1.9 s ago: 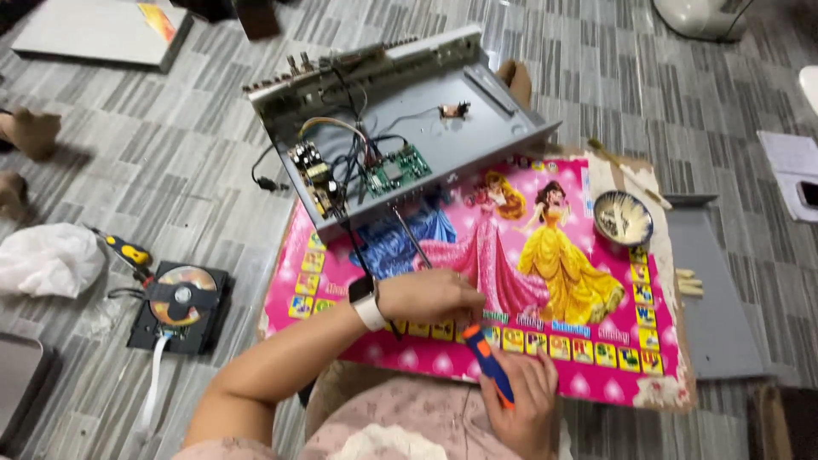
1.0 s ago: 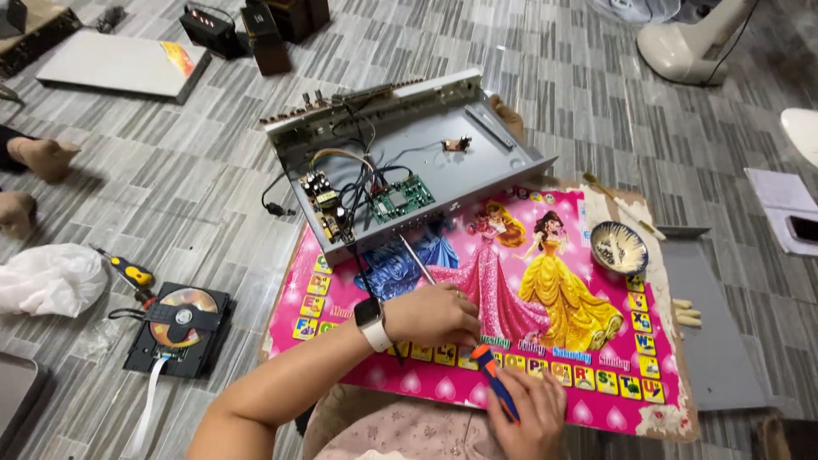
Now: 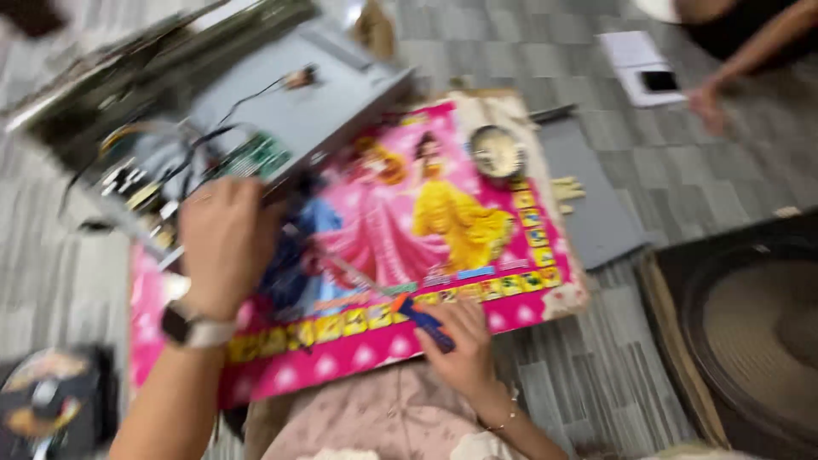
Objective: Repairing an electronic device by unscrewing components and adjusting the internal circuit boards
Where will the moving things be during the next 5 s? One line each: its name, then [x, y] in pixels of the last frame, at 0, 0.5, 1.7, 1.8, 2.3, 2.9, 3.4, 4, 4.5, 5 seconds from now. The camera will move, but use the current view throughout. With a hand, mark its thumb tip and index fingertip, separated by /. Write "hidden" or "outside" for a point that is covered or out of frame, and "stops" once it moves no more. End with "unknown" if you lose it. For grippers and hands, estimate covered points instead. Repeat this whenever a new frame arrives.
blue and orange screwdriver: [404, 305] [411, 285] [433, 230] [433, 230] [433, 230] [433, 230] [450, 237] [375, 168] [269, 169] [249, 174]
open grey DVD player chassis with circuit boards: [224, 128] [250, 104] [196, 128] [199, 127] [197, 125] [185, 124] [282, 114] [214, 127] [177, 139] [173, 141]
left hand: [274, 210]/[259, 194] [244, 205]/[225, 197] [253, 212]/[243, 197] [251, 212]/[245, 193] [246, 209]/[243, 193] [238, 217]/[230, 195] [259, 217]/[254, 191] [245, 221]/[240, 196] [241, 214]/[234, 195] [240, 209]/[238, 191]
right hand: [420, 331]/[422, 307] [414, 291]/[422, 266] [275, 212]/[276, 200] [276, 208]/[275, 202] [287, 208]/[281, 196] [302, 232]/[290, 208] [480, 270]/[494, 229] [431, 130]/[463, 85] [317, 124]/[350, 69] [298, 137]/[329, 68]

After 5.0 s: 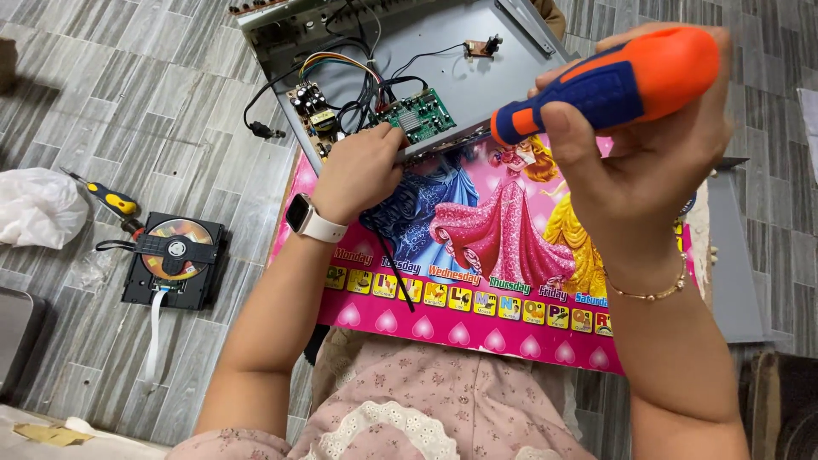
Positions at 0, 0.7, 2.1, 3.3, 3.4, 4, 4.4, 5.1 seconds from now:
blue and orange screwdriver: [504, 126] [554, 210] [491, 302] [485, 301] [480, 302] [499, 295] [497, 294] [488, 302]
right hand: [546, 106]/[626, 46] [615, 224]/[675, 181] [518, 350]/[509, 316] [495, 343]/[524, 320] [485, 343]/[511, 326] [508, 338]/[536, 320] [521, 347]/[537, 319] [495, 341]/[514, 319]

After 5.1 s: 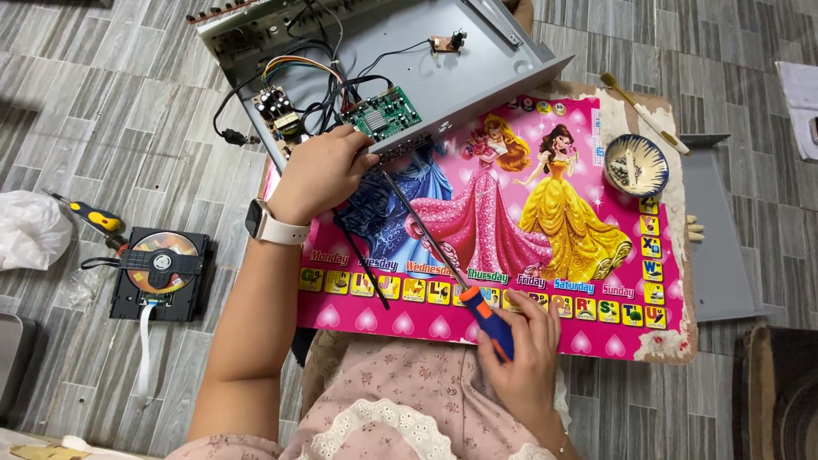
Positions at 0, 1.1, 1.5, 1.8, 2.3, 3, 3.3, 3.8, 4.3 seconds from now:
left hand: [369, 158]/[363, 148] [371, 157]/[361, 148] [379, 148]/[357, 151] stops
right hand: [479, 334]/[496, 311] [478, 312]/[491, 288] [480, 315]/[492, 293] [481, 315]/[492, 293] [468, 318]/[484, 297] [464, 301]/[488, 265] [457, 301]/[476, 275] [503, 368]/[511, 345] [512, 350]/[514, 328]

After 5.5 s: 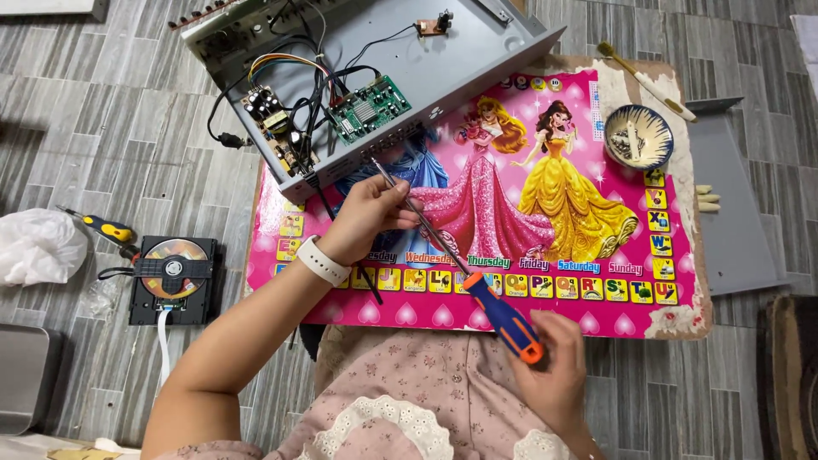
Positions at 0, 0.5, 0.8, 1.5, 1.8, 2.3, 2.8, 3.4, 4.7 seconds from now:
blue and orange screwdriver: [473, 281] [484, 276] [479, 279] [481, 277] [487, 285] [493, 265] [540, 164] [574, 121] [441, 151]
left hand: [403, 184]/[410, 194] [401, 181]/[409, 172] [395, 176]/[401, 163] [388, 171]/[402, 161] [396, 176]/[413, 170] [393, 172]/[405, 161] [399, 178]/[406, 155] [384, 179]/[384, 163] [352, 158]/[350, 146]
right hand: [505, 348]/[540, 313] [513, 339]/[538, 314] [520, 345]/[517, 335] [507, 342]/[528, 313] [515, 352]/[535, 326] [527, 322]/[550, 295] [603, 149]/[586, 151] [646, 93]/[655, 85] [482, 149]/[488, 124]

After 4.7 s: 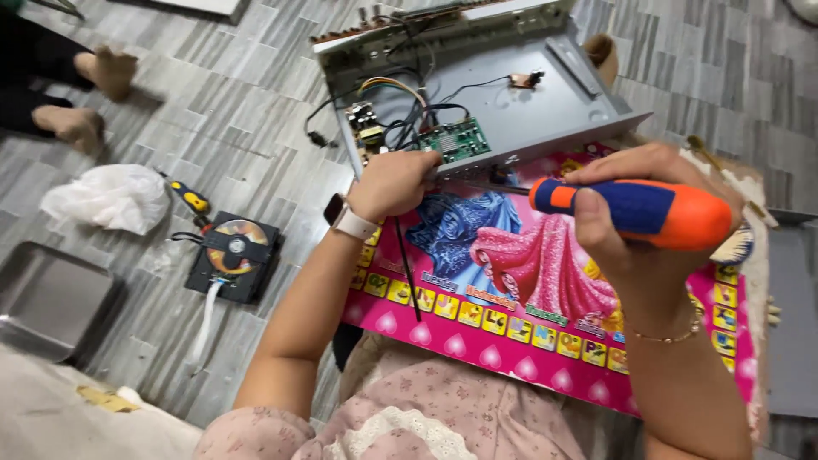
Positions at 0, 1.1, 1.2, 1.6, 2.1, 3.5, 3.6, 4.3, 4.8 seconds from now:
blue and orange screwdriver: [541, 194] [552, 85] [552, 89] [589, 208] [713, 265] outside outside [643, 364] [564, 330]
left hand: [426, 181]/[427, 169] [423, 182]/[428, 166] [426, 180]/[428, 166] [426, 182]/[424, 169] [425, 188]/[431, 169] [709, 232]/[718, 233] [717, 230]/[718, 224] [445, 137]/[441, 130] [437, 166]/[459, 149]
right hand: [583, 200]/[591, 179] [562, 37]/[560, 50] [558, 44]/[566, 65] [602, 191]/[613, 193] [752, 249]/[767, 254] outside outside [673, 426]/[665, 361] [550, 351]/[567, 331]

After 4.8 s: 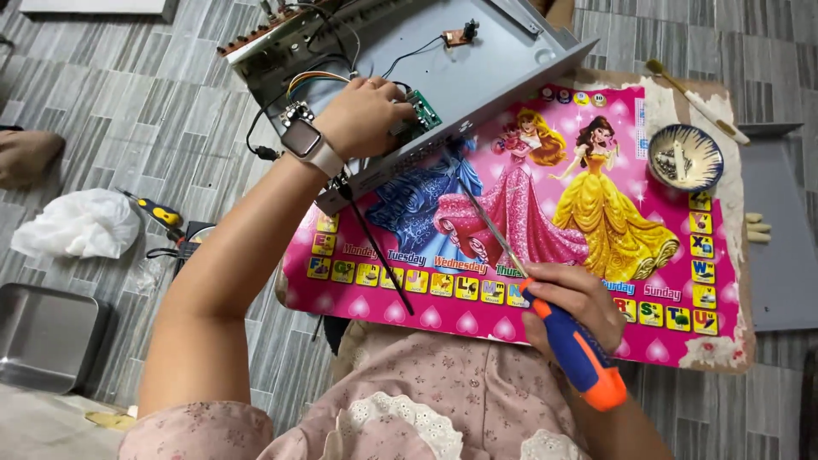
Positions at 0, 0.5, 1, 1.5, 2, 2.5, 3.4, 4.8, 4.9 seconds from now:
blue and orange screwdriver: [532, 287] [505, 282] [503, 284] [503, 275] [505, 273] [522, 267] stops
open grey DVD player chassis with circuit boards: [403, 79] [401, 69] [403, 77] [396, 82] [391, 84] [396, 83] [391, 85] [458, 156] [463, 149]
left hand: [390, 136]/[411, 114] [399, 69]/[396, 60] [393, 86]/[387, 88] [403, 106]/[378, 103] [394, 119]/[379, 111] [392, 116]/[379, 109] [391, 189]/[374, 181] [518, 308]/[506, 262] [517, 322]/[514, 268]
right hand: [518, 312]/[531, 288] [504, 310]/[488, 291] [503, 316]/[486, 294] [509, 306]/[487, 280] [504, 281]/[492, 263] [462, 152]/[447, 128] [420, 153]/[430, 131] [550, 332]/[580, 276] [548, 341]/[579, 283]

